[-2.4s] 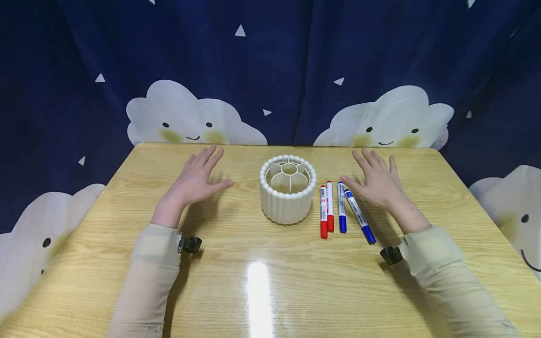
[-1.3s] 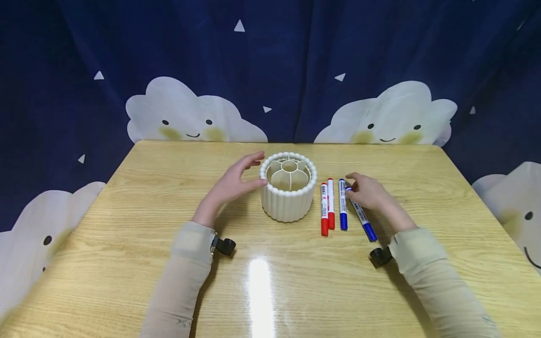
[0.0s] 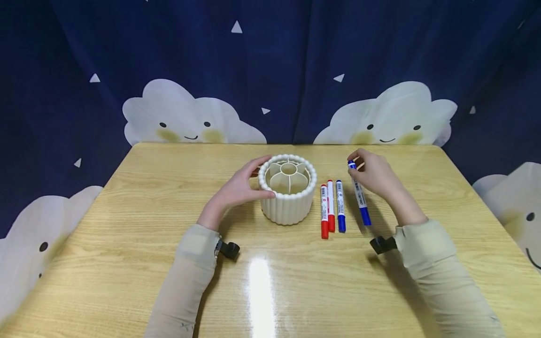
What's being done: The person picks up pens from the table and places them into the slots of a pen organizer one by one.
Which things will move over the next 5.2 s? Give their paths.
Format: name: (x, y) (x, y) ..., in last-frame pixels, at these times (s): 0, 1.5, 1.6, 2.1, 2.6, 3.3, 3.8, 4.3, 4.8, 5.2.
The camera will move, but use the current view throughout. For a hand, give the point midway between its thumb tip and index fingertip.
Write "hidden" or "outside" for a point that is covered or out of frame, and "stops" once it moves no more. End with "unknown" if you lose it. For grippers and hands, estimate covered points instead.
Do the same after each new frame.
blue-capped white marker: (359, 192) (324, 139) (323, 137) (309, 134) (302, 148) (296, 161) (295, 159) stops
right hand: (351, 165) (329, 109) (328, 107) (317, 107) (306, 124) (299, 145) (296, 155) (308, 154) (330, 163) (337, 175)

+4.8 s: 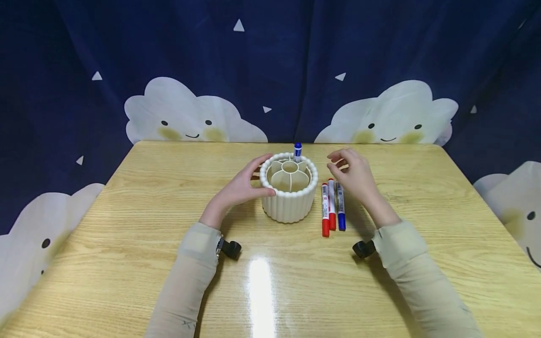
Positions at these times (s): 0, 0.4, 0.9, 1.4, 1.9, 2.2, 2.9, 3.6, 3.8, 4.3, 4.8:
blue-capped white marker: (341, 205) (341, 205) (341, 205) (341, 205) (347, 196) (344, 188) (336, 161) (324, 140) (318, 143) (310, 156) (307, 164)
right hand: (331, 161) (338, 173) (339, 184) (339, 182) (345, 172) (345, 164) (341, 136) (333, 116) (327, 121) (316, 139) (311, 154)

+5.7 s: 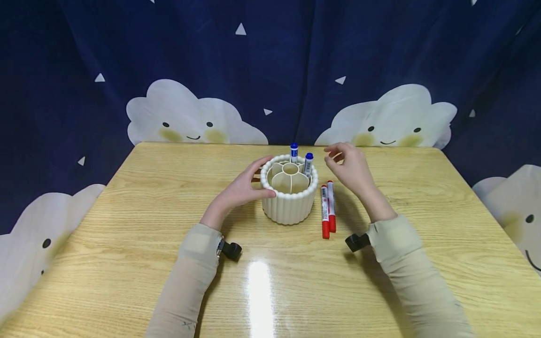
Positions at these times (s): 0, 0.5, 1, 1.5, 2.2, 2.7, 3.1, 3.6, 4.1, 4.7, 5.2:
red-capped white marker: (331, 207) (331, 207) (331, 206) (336, 201) (339, 183) (333, 169) (327, 161) (315, 153) (302, 172) (299, 181) (300, 180)
right hand: (329, 154) (332, 178) (330, 185) (336, 176) (340, 155) (338, 141) (333, 130) (324, 124) (307, 153) (301, 171) (327, 160)

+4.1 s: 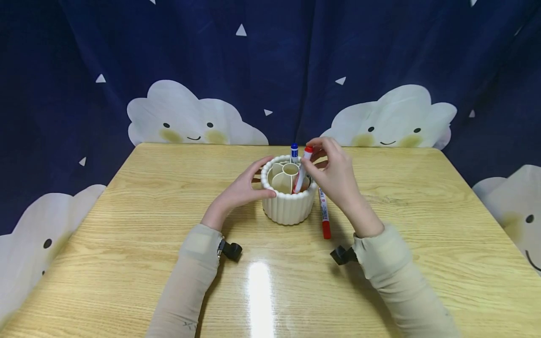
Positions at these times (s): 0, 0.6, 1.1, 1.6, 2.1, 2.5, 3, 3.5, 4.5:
red-capped white marker: (324, 212) (324, 212) (324, 212) (324, 212) (326, 212) (328, 207) (332, 192) (331, 171) (313, 132)
right hand: (307, 153) (302, 171) (327, 161) (324, 180) (323, 189) (326, 182) (329, 167) (329, 144) (315, 102)

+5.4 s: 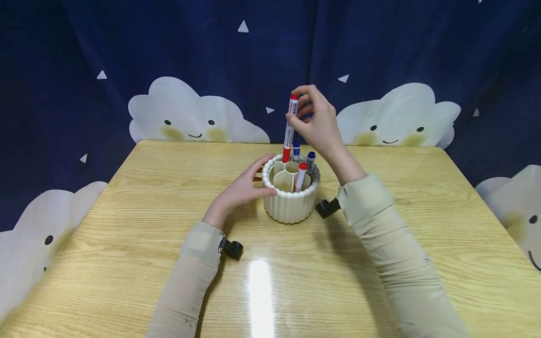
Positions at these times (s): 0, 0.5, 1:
red-capped white marker: (290, 129) (286, 146) (286, 155)
right hand: (292, 104) (285, 130) (287, 148)

